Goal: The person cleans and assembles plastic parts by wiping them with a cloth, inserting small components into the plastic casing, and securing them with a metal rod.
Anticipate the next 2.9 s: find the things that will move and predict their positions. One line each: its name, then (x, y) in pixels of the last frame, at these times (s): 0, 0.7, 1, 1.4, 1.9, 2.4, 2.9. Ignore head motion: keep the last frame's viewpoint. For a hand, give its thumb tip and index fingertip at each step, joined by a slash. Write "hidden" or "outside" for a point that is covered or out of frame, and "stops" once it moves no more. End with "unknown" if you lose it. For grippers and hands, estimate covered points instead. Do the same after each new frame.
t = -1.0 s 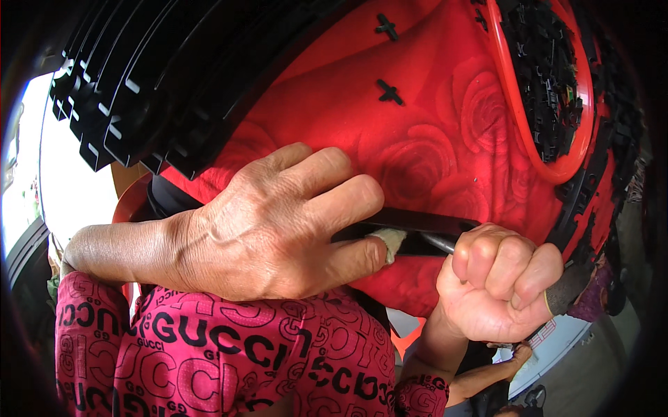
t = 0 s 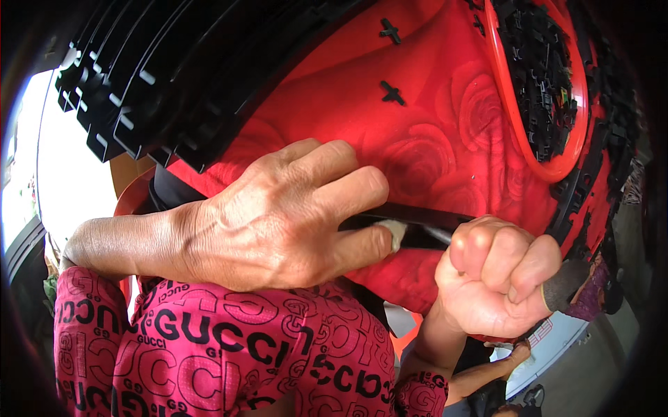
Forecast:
long black plastic casing: (388, 216) (410, 218) (428, 225) (430, 193) (455, 237) (411, 236) (409, 236)
metal rod: (440, 237) (533, 269) (568, 282) (460, 266) (468, 306) (443, 246) (440, 249)
left hand: (344, 246)/(365, 236) (349, 214)/(390, 190) (365, 211)/(415, 183) (386, 206)/(424, 147) (371, 231)/(421, 221) (347, 261)/(376, 244) (346, 263)/(374, 248)
right hand: (565, 287)/(510, 294) (561, 284)/(485, 298) (534, 209)/(524, 187) (435, 238)/(444, 247) (563, 370)/(513, 363) (574, 295)/(494, 300) (565, 290)/(484, 308)

